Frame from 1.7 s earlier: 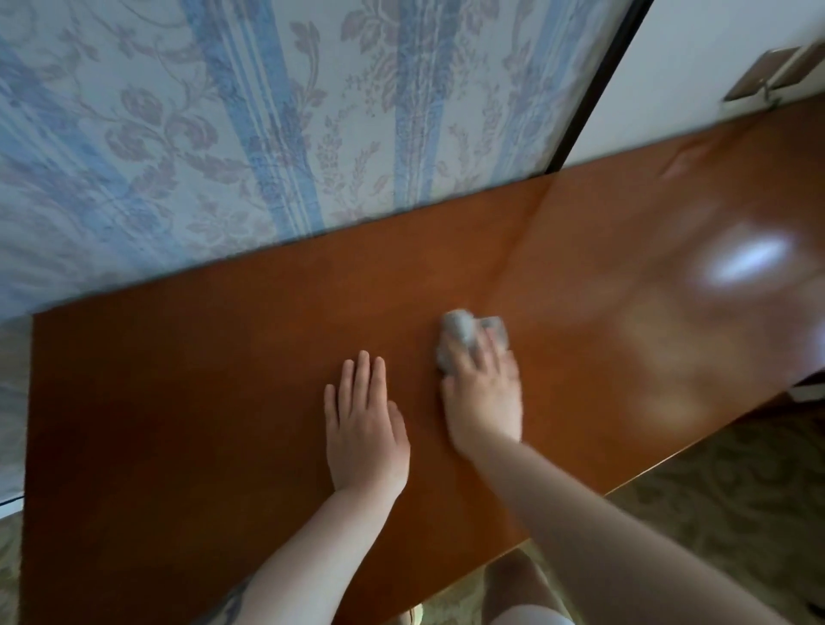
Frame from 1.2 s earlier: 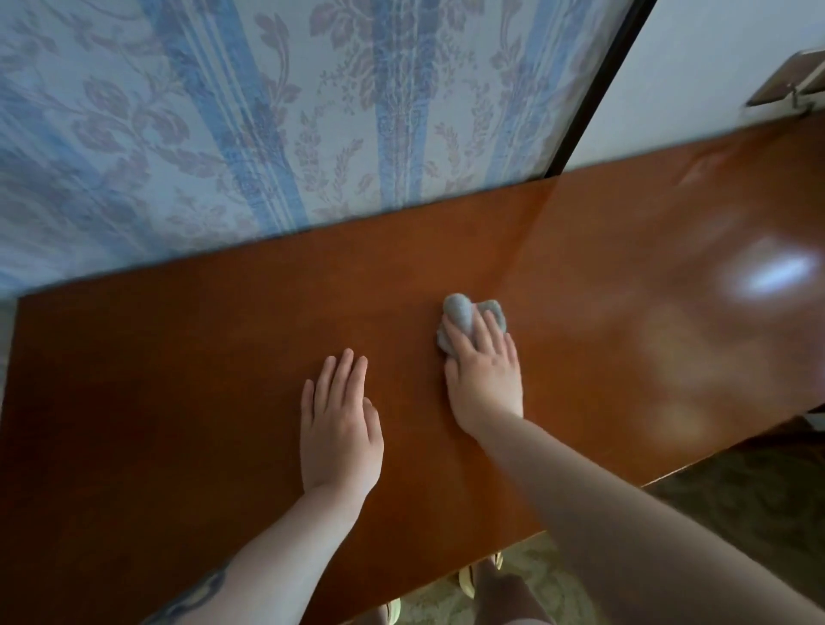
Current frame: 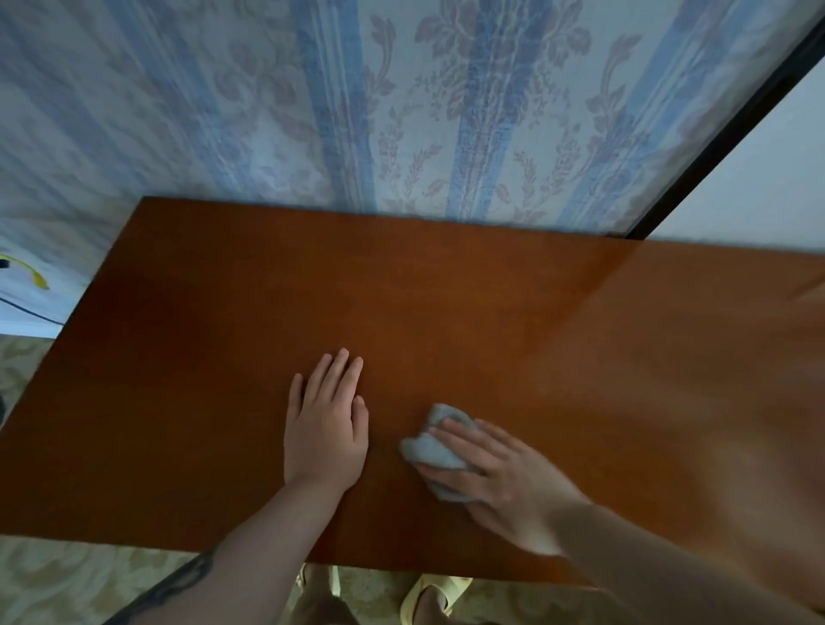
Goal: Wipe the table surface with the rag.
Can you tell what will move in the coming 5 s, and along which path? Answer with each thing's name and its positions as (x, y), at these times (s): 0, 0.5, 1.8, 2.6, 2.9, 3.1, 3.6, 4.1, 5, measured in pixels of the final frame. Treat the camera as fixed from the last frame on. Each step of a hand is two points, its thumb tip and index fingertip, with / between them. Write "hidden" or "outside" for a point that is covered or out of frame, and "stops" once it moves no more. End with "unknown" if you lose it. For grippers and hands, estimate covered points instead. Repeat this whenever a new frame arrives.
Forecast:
gray rag: (442, 450) (409, 377) (372, 252) (407, 251) (346, 279) (411, 297) (465, 386) (527, 386) (471, 463)
left hand: (357, 393)/(357, 359) (355, 391)/(357, 366) (313, 311)/(300, 286) (312, 310)/(300, 290) (315, 314)/(303, 293) (314, 311)/(311, 289) (371, 382)/(373, 349) (402, 406)/(388, 373) (406, 410)/(397, 373)
right hand: (465, 506)/(419, 462) (421, 415)/(384, 379) (359, 277)/(359, 241) (410, 278)/(390, 244) (347, 313)/(329, 272) (416, 330)/(396, 300) (458, 432)/(444, 390) (528, 426)/(506, 380) (475, 519)/(453, 469)

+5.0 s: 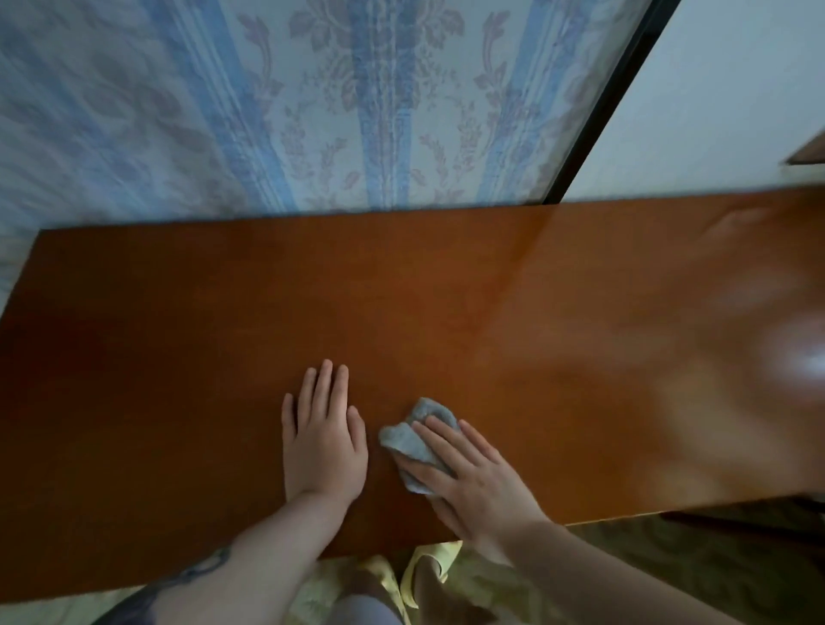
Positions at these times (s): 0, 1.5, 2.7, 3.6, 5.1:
gray rag: (420, 442) (612, 432) (634, 342) (560, 324) (543, 263)
left hand: (351, 404)/(341, 370) (519, 410)/(498, 376) (500, 410)/(480, 378) (455, 395)/(446, 364) (435, 294)/(427, 271)
right hand: (430, 493)/(404, 451) (624, 471)/(592, 432) (608, 362)/(607, 327) (563, 350)/(540, 317) (533, 281)/(524, 252)

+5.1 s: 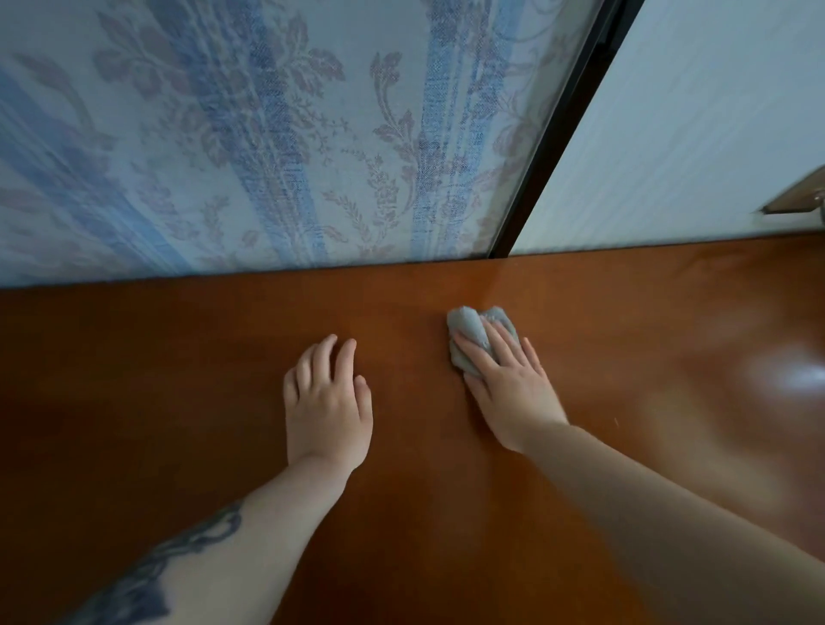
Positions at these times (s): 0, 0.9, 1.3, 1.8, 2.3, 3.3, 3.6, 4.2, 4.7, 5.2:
gray rag: (480, 339) (409, 421) (351, 406) (330, 316) (310, 304) (353, 336) (420, 287) (421, 295) (409, 302) (467, 352)
left hand: (352, 377)/(344, 346) (332, 370)/(333, 341) (308, 355)/(303, 325) (307, 348)/(285, 318) (308, 356)/(287, 326) (307, 355)/(291, 329) (305, 352)/(290, 328) (308, 355)/(293, 331) (307, 354)/(292, 330) (343, 415)/(346, 370)
right hand: (466, 362)/(460, 323) (420, 467)/(387, 425) (348, 452)/(332, 380) (336, 351)/(311, 318) (319, 335)/(293, 303) (340, 373)/(329, 336) (404, 313)/(401, 280) (393, 319)/(399, 289) (382, 326)/(386, 297) (461, 379)/(462, 316)

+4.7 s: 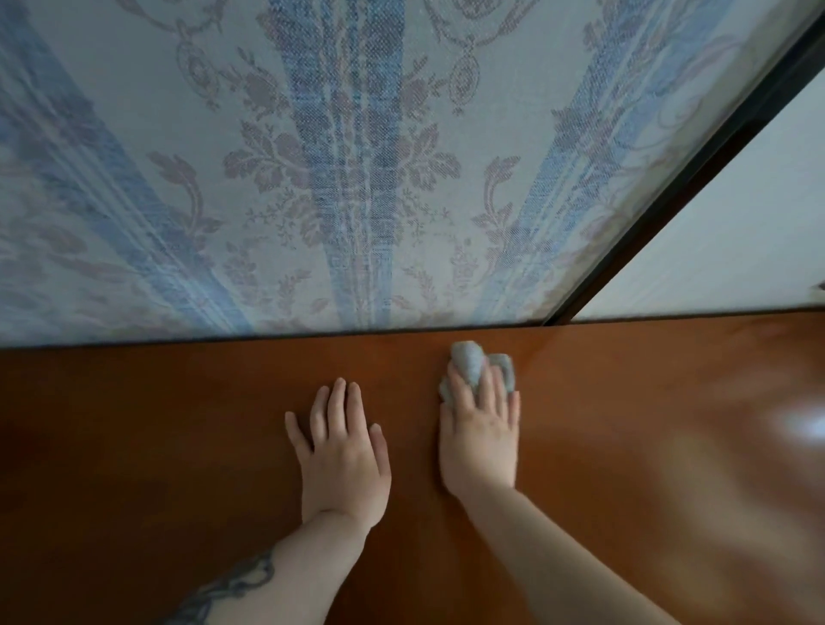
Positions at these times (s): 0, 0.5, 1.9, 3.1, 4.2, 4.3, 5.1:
gray rag: (476, 374) (545, 435) outside (769, 617) outside outside (767, 554)
left hand: (372, 427)/(351, 397) (410, 498)/(414, 448) outside/(611, 576) outside/(603, 578) outside/(598, 580) stops
right hand: (449, 400)/(449, 366) (536, 462)/(540, 398) outside/(784, 611) outside/(734, 591) outside outside (729, 587)/(731, 527)

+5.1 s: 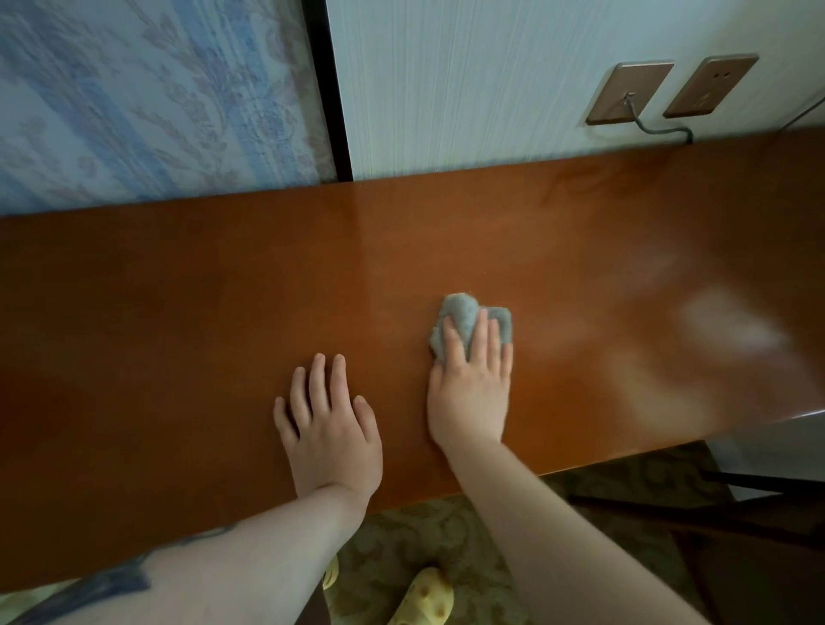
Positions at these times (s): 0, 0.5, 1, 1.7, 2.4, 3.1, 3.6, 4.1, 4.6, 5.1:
gray rag: (469, 327) (459, 329) (510, 308) (407, 326) (435, 328) (456, 260) (448, 268) (404, 238) (385, 206) (379, 194)
left hand: (356, 397)/(337, 365) (354, 396)/(336, 365) (357, 396)/(337, 366) (362, 338)/(355, 307) (346, 325)/(333, 301) (345, 326)/(333, 304) (345, 330)/(332, 306) (326, 273)/(312, 245) (308, 265)/(295, 243) (304, 270)/(298, 249)
right hand: (436, 356)/(446, 312) (426, 356)/(435, 314) (481, 329)/(492, 291) (393, 357)/(388, 319) (448, 362)/(421, 332) (434, 281)/(438, 247) (429, 289)/(432, 265) (388, 259)/(387, 228) (374, 225)/(369, 199) (369, 214)/(360, 188)

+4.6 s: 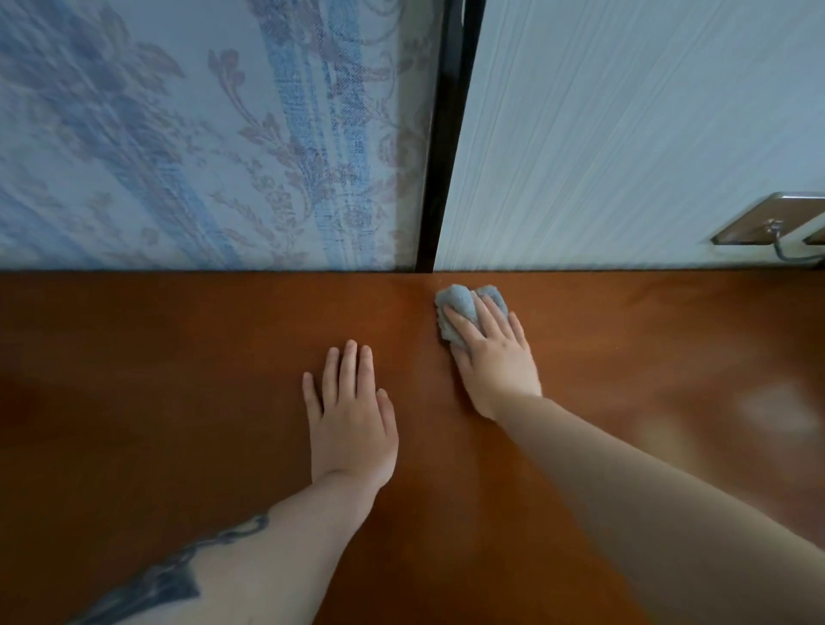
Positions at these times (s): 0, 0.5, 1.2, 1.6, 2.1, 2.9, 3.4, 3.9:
gray rag: (469, 314) (463, 300) (393, 302) (384, 277) (369, 278) (314, 351) (325, 359) (368, 403)
left hand: (378, 385)/(363, 346) (371, 384)/(364, 351) (322, 351)/(320, 328) (317, 351)/(308, 326) (317, 352)/(309, 330) (264, 398)/(251, 351) (278, 409)/(266, 372) (318, 447)/(317, 402)
right hand: (454, 337)/(450, 302) (450, 322)/(441, 287) (371, 333)/(370, 301) (361, 306)/(361, 282) (347, 307)/(344, 280) (327, 381)/(287, 358) (338, 390)/(302, 360) (383, 437)/(343, 409)

